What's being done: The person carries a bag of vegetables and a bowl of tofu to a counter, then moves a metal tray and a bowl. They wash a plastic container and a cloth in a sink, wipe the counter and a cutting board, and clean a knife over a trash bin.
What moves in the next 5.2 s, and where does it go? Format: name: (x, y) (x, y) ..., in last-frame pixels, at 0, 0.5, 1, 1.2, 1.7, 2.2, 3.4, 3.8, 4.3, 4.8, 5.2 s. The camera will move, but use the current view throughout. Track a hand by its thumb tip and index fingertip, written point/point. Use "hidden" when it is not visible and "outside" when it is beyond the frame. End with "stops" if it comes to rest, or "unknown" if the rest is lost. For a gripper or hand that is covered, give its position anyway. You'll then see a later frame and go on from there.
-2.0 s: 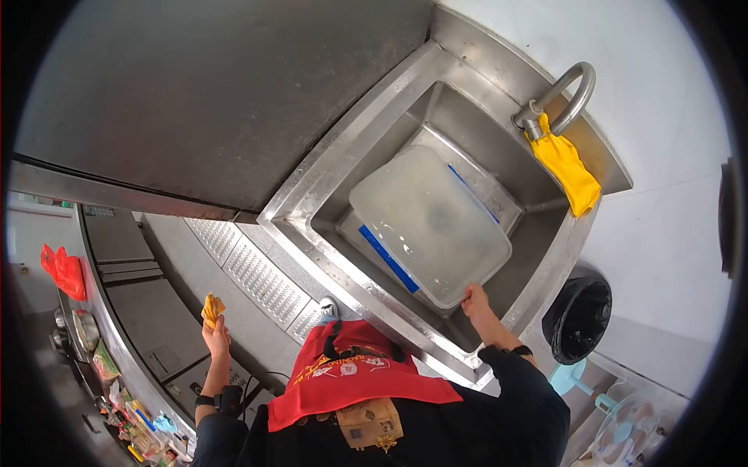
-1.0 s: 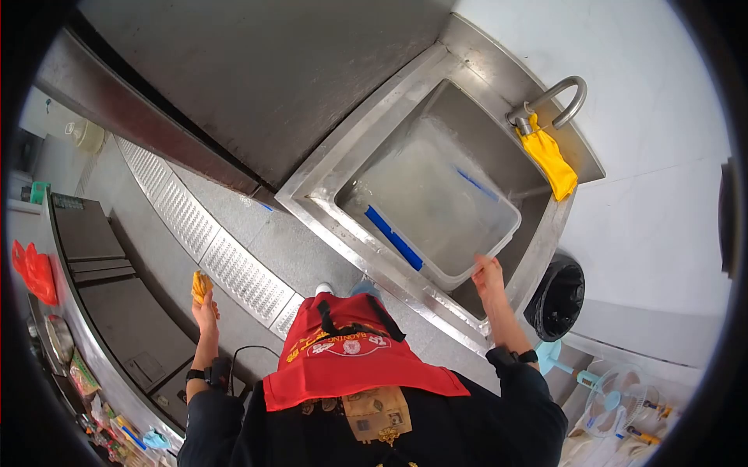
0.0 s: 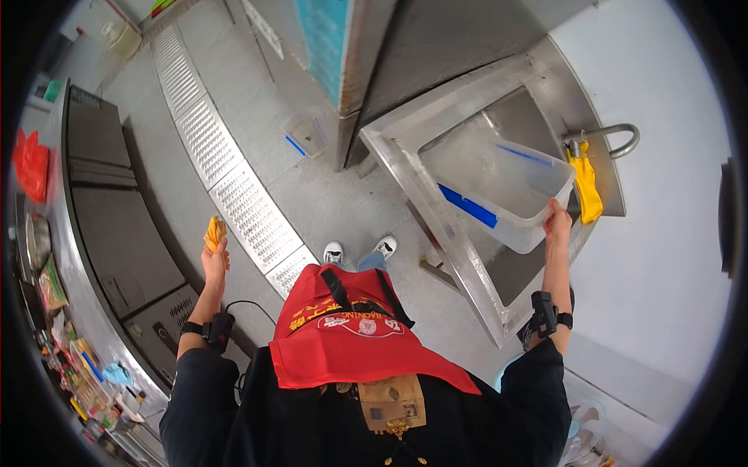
clear plastic container with blue clips: (500, 193) (520, 204) (573, 188) (574, 190) (507, 192) (477, 173) (505, 169) (505, 169) (505, 169) (505, 169) hidden
orange cloth: (214, 233) (209, 250) (232, 208) (233, 208) (229, 217) (232, 238) (229, 270) (246, 258) (255, 307) (269, 300) (222, 345)
left hand: (224, 239)/(222, 241) (220, 253)/(218, 254) (240, 219)/(238, 218) (242, 218)/(239, 216) (237, 223)/(233, 220) (237, 244)/(235, 251) (238, 278)/(236, 281) (254, 264)/(251, 266) (266, 309)/(268, 312) (285, 309)/(280, 302) (225, 355)/(218, 346)
right hand: (552, 198)/(551, 207) (563, 200)/(567, 206) (583, 210)/(595, 212) (580, 212)/(591, 213) (554, 230)/(551, 230) (501, 232)/(500, 235) (582, 152)/(573, 152) (495, 225)/(506, 209) (493, 229)/(493, 226) (507, 180)/(513, 163) (231, 325)/(231, 323)

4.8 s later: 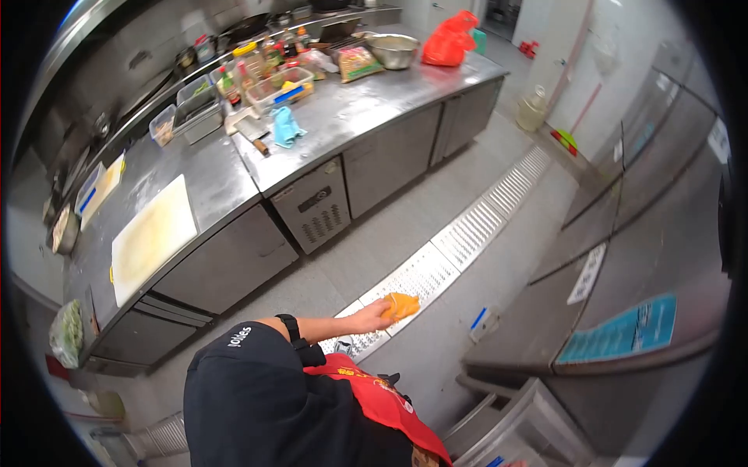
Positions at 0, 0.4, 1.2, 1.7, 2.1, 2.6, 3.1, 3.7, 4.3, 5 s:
orange cloth: (401, 306) (361, 252) (305, 130) (328, 99) (349, 97) (350, 111) (351, 120) (340, 127) (330, 93) (332, 83)
blue cloth: (286, 126) (286, 126) (286, 126) (286, 126) (286, 126) (286, 126) (286, 126) (286, 126) (286, 126) (289, 92)
left hand: (393, 321)/(392, 314) (355, 255)/(357, 247) (287, 133)/(297, 135) (304, 101)/(302, 101) (327, 123)/(328, 120) (327, 120)/(324, 115) (335, 154)/(337, 151) (284, 140)/(286, 138) (248, 191)/(249, 189) (298, 94)/(295, 102)
right hand: (514, 462)/(524, 461) (384, 268)/(381, 267) (323, 118)/(321, 117) (358, 85)/(362, 82) (387, 116)/(384, 110) (390, 119)/(391, 113) (382, 132)/(381, 130) (350, 143)/(344, 127) (336, 90)/(340, 81) (300, 102)/(298, 105)

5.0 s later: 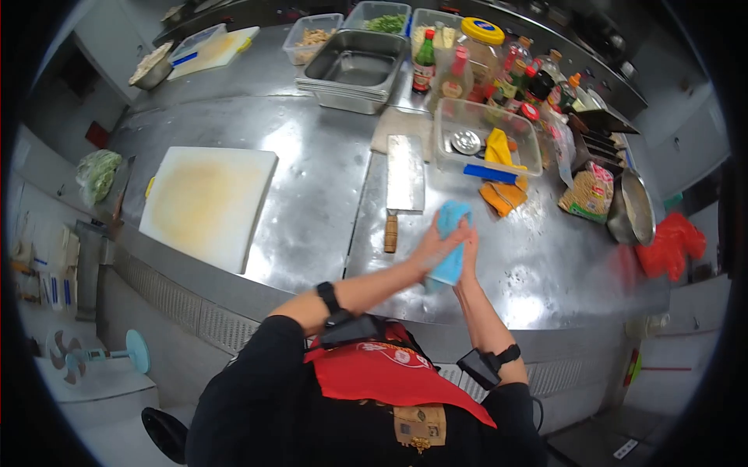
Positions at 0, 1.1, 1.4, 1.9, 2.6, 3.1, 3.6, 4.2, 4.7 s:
blue cloth: (450, 239) (394, 205) (321, 122) (314, 128) (225, 93) (353, 135) (195, 94) (259, 129) (168, 116)
cleaver with dark wooden handle: (125, 187) (125, 187) (125, 187) (125, 187) (125, 187) (123, 156) (115, 160) (111, 170) (106, 175)
left hand: (464, 225)/(457, 209) (297, 267)/(310, 256) (187, 321)/(197, 314) (154, 331)/(164, 329) (114, 234)/(117, 232) (119, 204)/(117, 204) (108, 211)/(108, 209) (105, 215)/(106, 211) (98, 218)/(97, 215)
right hand: (460, 222)/(458, 212) (396, 207)/(395, 194) (313, 124)/(328, 106) (293, 140)/(318, 124) (218, 91)/(228, 86) (337, 133)/(356, 130) (184, 104)/(187, 93) (246, 137)/(256, 125) (161, 117)/(169, 112)

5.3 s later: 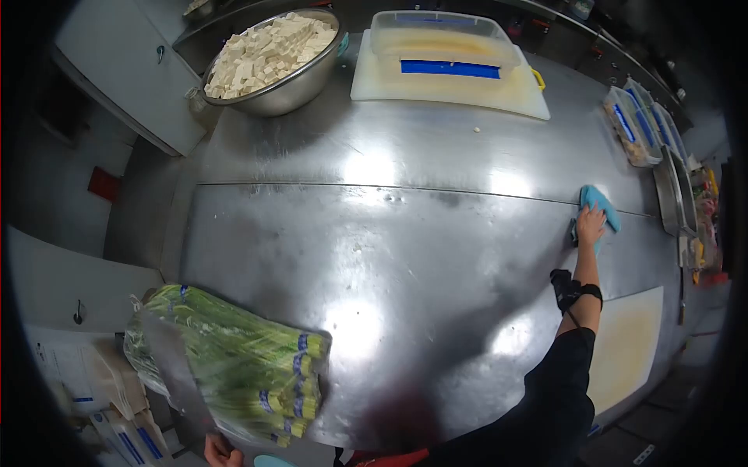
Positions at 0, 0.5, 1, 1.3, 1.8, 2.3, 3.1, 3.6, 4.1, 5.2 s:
blue cloth: (596, 210) (361, 146) (570, 222) (436, 181) (504, 262) (389, 223) (349, 265) (283, 279) (346, 244) (299, 221)
cleaver with dark wooden handle: (179, 374) (164, 396) (156, 397) (152, 411) (155, 390) (150, 410) (160, 426) (162, 435) (167, 404) (151, 222)
left hand: (234, 449)/(223, 439) (231, 463)/(223, 466) (221, 455)/(209, 441) (218, 463)/(205, 451) (216, 443)/(209, 433) (218, 463)/(208, 452) outside/(218, 462) outside (208, 445)/(203, 444) (134, 268)/(133, 264)
right hand: (584, 207)/(596, 201) (346, 162)/(350, 141) (576, 220)/(585, 203) (422, 199)/(423, 178) (509, 269)/(513, 245) (365, 221)/(382, 206) (374, 285)/(344, 277) (316, 285)/(288, 282) (377, 264)/(357, 262) (277, 228)/(323, 229)

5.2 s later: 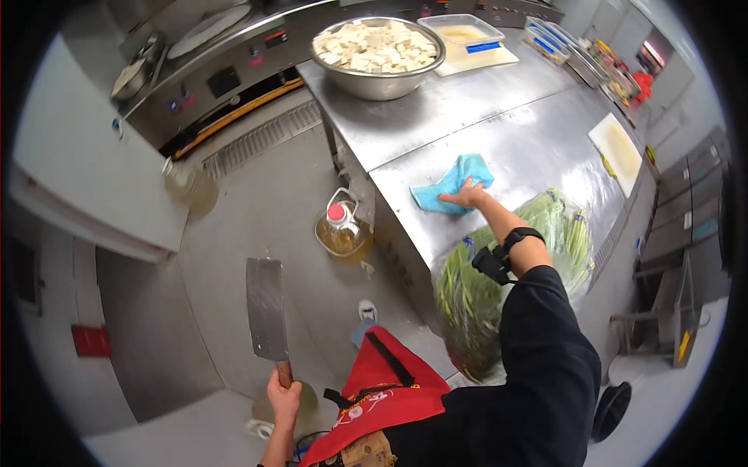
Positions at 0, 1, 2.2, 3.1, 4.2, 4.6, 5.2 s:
blue cloth: (453, 183) (423, 117) (398, 123) (400, 132) (384, 227) (379, 377) (426, 450)
cleaver with dark wooden handle: (269, 315) (284, 236) (301, 215) (327, 214) (324, 209) (335, 274) (463, 391)
left hand: (295, 383)/(288, 380) (258, 288)/(252, 281) (254, 252)/(252, 242) (270, 230)/(277, 222) (269, 216)/(277, 210) (275, 259)/(283, 252) (417, 370)/(427, 364)
right hand: (442, 199)/(471, 178) (437, 139)/(431, 121) (404, 129)/(398, 113) (429, 133)/(415, 121) (385, 247)/(394, 231) (373, 394)/(382, 380) (421, 457)/(428, 450)

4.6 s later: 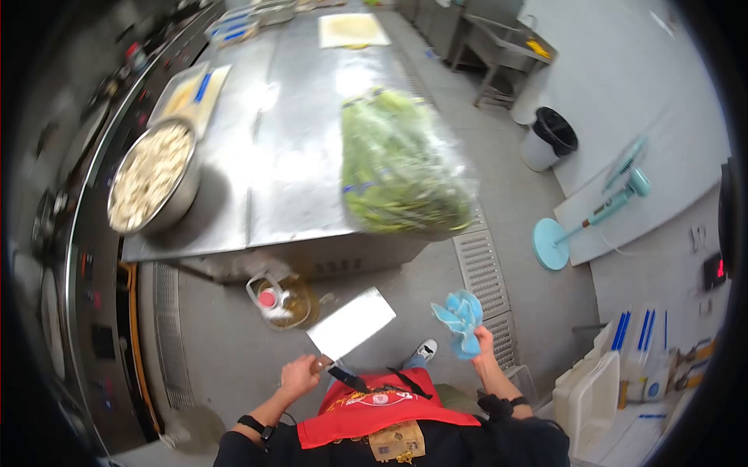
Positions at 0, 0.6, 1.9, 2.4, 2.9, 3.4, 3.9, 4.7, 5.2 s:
blue cloth: (460, 320) (544, 297) (553, 132) (571, 128) (548, 83) (569, 129) (553, 82) (578, 131) (574, 132)
cleaver with dark wooden handle: (349, 327) (501, 251) (518, 102) (544, 96) (552, 92) (552, 90) (554, 80) (563, 85) (559, 75)
left hand: (316, 375)/(313, 366) (467, 285)/(464, 274) (513, 116)/(508, 112) (531, 98)/(530, 97) (541, 87)/(539, 87) (547, 89)/(544, 89) (549, 81)/(548, 84) (559, 86)/(558, 89) (559, 83)/(557, 85)
right hand: (475, 330)/(464, 318) (549, 302)/(544, 296) (558, 130)/(553, 132) (574, 126)/(573, 128) (551, 89)/(552, 86) (574, 129)/(573, 133) (558, 89)/(558, 85) (578, 127)/(581, 129) (575, 130)/(574, 129)

